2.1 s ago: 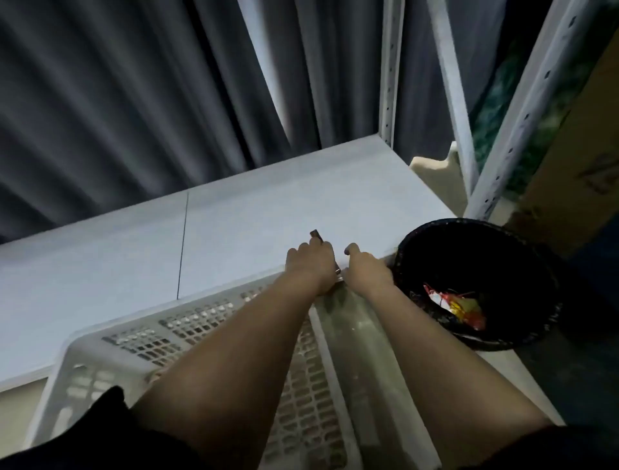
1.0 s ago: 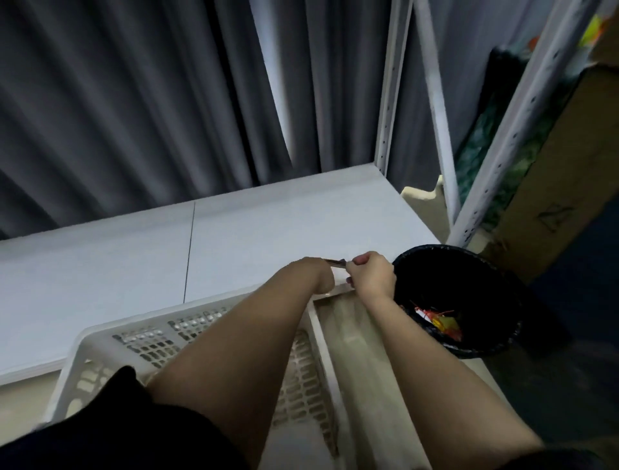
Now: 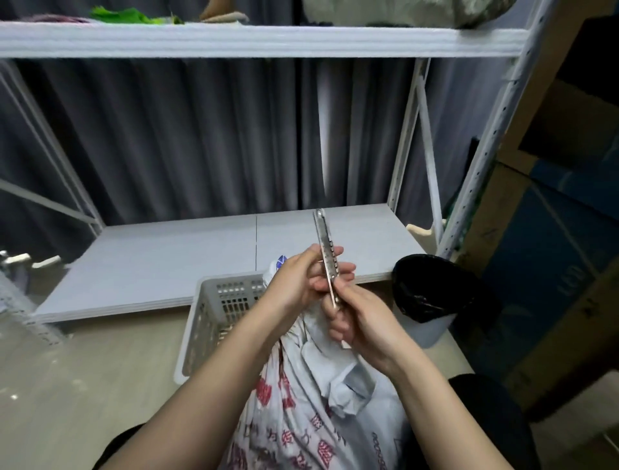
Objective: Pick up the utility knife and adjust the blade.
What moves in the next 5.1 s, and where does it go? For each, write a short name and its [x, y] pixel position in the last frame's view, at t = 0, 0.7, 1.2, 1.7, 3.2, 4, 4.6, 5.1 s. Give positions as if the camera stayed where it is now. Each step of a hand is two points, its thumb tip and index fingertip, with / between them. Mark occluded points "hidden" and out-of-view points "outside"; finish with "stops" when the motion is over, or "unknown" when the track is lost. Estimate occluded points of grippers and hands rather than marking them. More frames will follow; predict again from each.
metal utility knife: [327, 258] [298, 291] [290, 304] [278, 310] [284, 332] [299, 339] [305, 326] [308, 337]
left hand: [321, 245]/[345, 251] [294, 273]/[312, 307] [283, 275]/[307, 320] [266, 276]/[297, 320] [279, 286]/[303, 342] [300, 304]/[316, 350] [300, 295]/[332, 331] [305, 309]/[333, 339]
right hand: [332, 275]/[315, 286] [297, 319]/[290, 338] [290, 330]/[283, 355] [293, 336]/[282, 357] [288, 351]/[275, 398] [298, 340]/[275, 412] [308, 326]/[285, 342] [308, 319]/[296, 365]

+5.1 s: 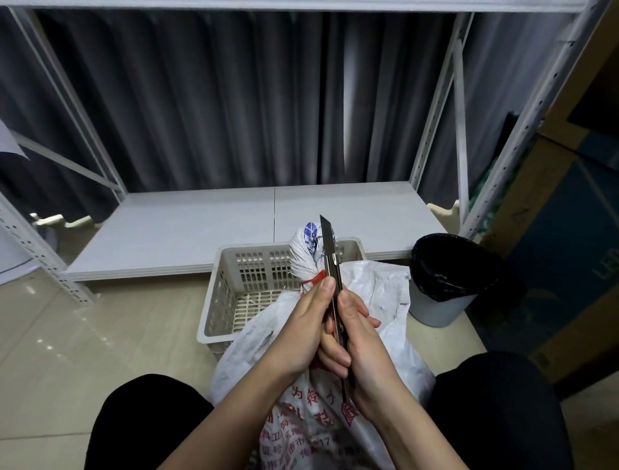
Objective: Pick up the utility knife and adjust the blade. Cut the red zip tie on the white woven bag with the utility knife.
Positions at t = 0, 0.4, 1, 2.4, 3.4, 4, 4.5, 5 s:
metal utility knife: [337, 300] [380, 250] [368, 304] [363, 272] [341, 320] [333, 363] [323, 367] [325, 368]
white woven bag: [319, 390] [319, 390] [328, 387] [311, 395] [300, 394] stops
red zip tie: [314, 278] [314, 278] hidden [312, 289] [299, 296] stops
left hand: [336, 272]/[360, 305] [297, 266]/[288, 259] [350, 265]/[293, 244] [314, 267]/[304, 270] [308, 271]/[305, 278] [298, 265]/[294, 257] [298, 268]/[296, 259] [297, 269]/[302, 266]
right hand: [338, 283]/[324, 327] [373, 245]/[359, 263] [368, 298]/[352, 307] [352, 258]/[335, 279] [339, 316]/[314, 324] [328, 355]/[318, 378] [319, 352]/[315, 383] [322, 353]/[317, 383]

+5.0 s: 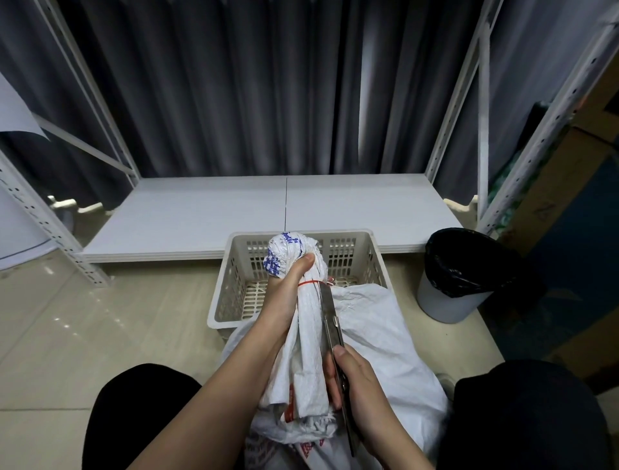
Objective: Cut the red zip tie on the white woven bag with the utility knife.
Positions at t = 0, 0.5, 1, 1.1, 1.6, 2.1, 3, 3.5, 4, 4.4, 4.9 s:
metal utility knife: [338, 359] [338, 359] [336, 358] [335, 358] [330, 355] [337, 346] [330, 343] [330, 338] [336, 326] [338, 330] [342, 321]
white woven bag: [321, 383] [322, 384] [322, 385] [321, 385] [321, 382] [321, 382] [316, 378] [317, 370] [321, 368] [321, 365] [325, 359]
red zip tie: [313, 282] [314, 282] [316, 281] [315, 281] [318, 287] [319, 286] [315, 282] [318, 280] [322, 277] [326, 278] [332, 273]
left hand: [312, 258]/[316, 255] [313, 255]/[318, 254] [314, 261]/[313, 254] [313, 262]/[314, 257] [316, 266]/[319, 258] [314, 264]/[317, 258] [310, 259]/[316, 254] [311, 257]/[313, 252] [311, 257]/[314, 251] [315, 252]/[314, 242] [318, 250]/[317, 240]
right hand: [334, 344]/[329, 374] [331, 339]/[329, 373] [328, 339]/[327, 375] [327, 339]/[326, 375] [326, 337]/[311, 358] [327, 333]/[329, 353] [325, 313]/[311, 337] [334, 314]/[330, 348] [335, 301]/[329, 335] [339, 306]/[338, 346] [343, 295]/[341, 333]

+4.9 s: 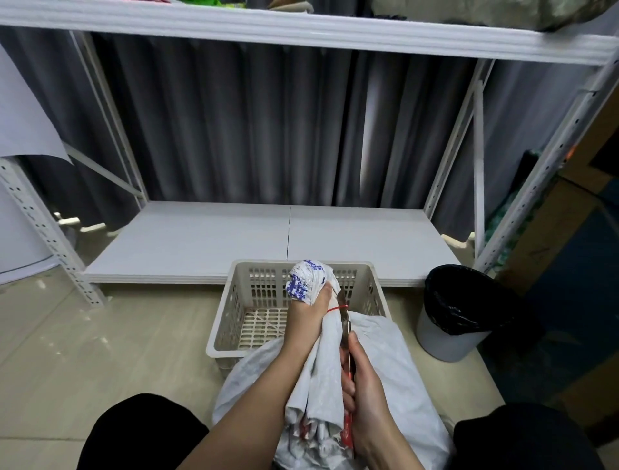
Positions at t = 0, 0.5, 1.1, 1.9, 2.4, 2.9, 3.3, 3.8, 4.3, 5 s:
metal utility knife: [349, 357] [348, 362] [350, 367] [352, 360] [358, 347] [359, 352] [358, 357] [390, 313] [370, 308] [384, 297]
white woven bag: [329, 395] [329, 396] [332, 397] [331, 395] [335, 395] [334, 395] [330, 389] [336, 380] [326, 383] [325, 380]
red zip tie: [338, 307] [339, 310] [339, 314] [337, 309] [345, 302] [344, 306] [335, 299] [321, 290] [304, 319] [287, 316]
left hand: [326, 284]/[324, 274] [326, 280]/[321, 272] [327, 281]/[323, 274] [327, 281]/[325, 273] [339, 278]/[336, 281] [335, 279]/[333, 274] [314, 276]/[315, 289] [318, 265]/[312, 265] [344, 309]/[330, 278] [317, 309]/[324, 302]
right hand: [349, 330]/[348, 369] [347, 335]/[335, 362] [348, 345]/[323, 365] [345, 331]/[322, 358] [352, 321]/[322, 330] [362, 326]/[362, 370] [370, 327]/[368, 368] [391, 279]/[387, 312] [335, 303]/[358, 305] [353, 297]/[377, 303]

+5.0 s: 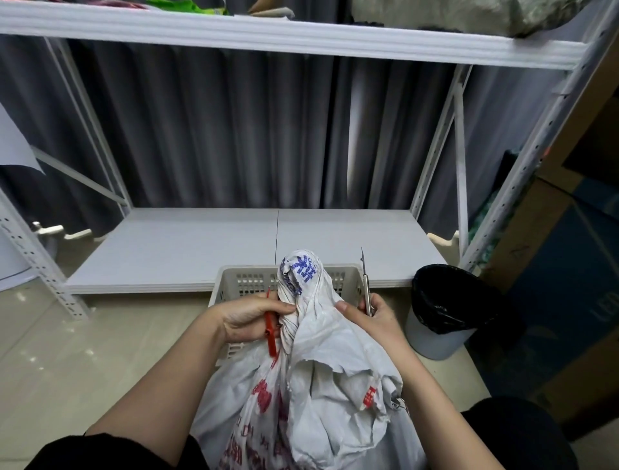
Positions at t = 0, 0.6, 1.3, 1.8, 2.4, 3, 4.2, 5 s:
metal utility knife: [368, 302] [378, 299] [446, 288] [502, 305] [462, 219] [492, 175] [416, 273] [412, 264]
white woven bag: [309, 388] [311, 390] [349, 400] [369, 387] [347, 331] [343, 324] [356, 360] [351, 361]
red zip tie: [271, 325] [243, 322] [430, 293] [421, 260] [359, 196] [332, 156] [378, 264] [353, 237]
left hand: [300, 317]/[308, 309] [275, 299]/[283, 311] [457, 321]/[435, 301] [423, 277]/[411, 276] [377, 180]/[378, 180] [357, 149]/[360, 154] [393, 276]/[387, 268] [366, 240]/[364, 246]
right hand: [337, 303]/[361, 308] [349, 301]/[371, 305] [429, 283]/[433, 291] [485, 287]/[489, 294] [427, 212]/[451, 209] [477, 180]/[475, 197] [388, 268]/[383, 266] [377, 256]/[388, 255]

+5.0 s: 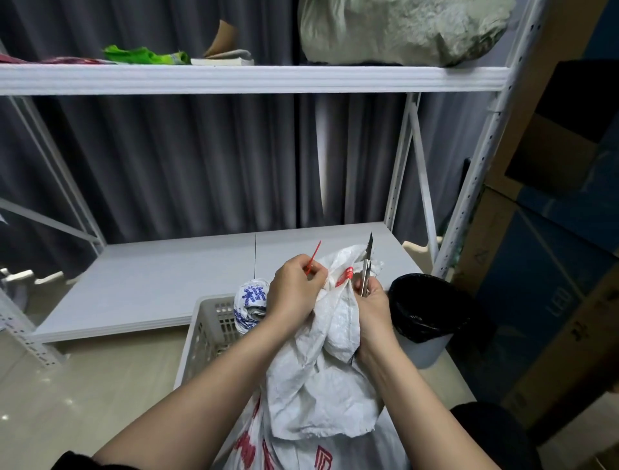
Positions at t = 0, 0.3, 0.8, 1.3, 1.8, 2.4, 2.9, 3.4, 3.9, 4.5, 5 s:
metal utility knife: [366, 286] [378, 283] [360, 272] [355, 269] [364, 280] [375, 281] [370, 298] [358, 298] [347, 293] [336, 293] [334, 295]
red zip tie: [309, 265] [296, 249] [318, 235] [315, 260] [297, 259] [306, 252] [316, 251] [323, 253] [327, 256] [324, 258] [324, 260]
left hand: [322, 266]/[320, 273] [304, 247]/[306, 253] [350, 241]/[325, 243] [335, 261]/[324, 273] [301, 263]/[304, 258] [319, 255]/[306, 265] [326, 253]/[312, 262] [330, 258]/[316, 264] [330, 260]/[318, 267] [329, 264]/[318, 270] [328, 265]/[317, 271]
right hand: [334, 280]/[344, 279] [355, 279]/[364, 283] [347, 270]/[357, 270] [334, 269]/[346, 271] [353, 281]/[360, 280] [362, 284]/[370, 284] [371, 297]/[365, 276] [367, 309]/[355, 273] [352, 302]/[346, 273] [343, 304]/[337, 284] [336, 302]/[335, 289]

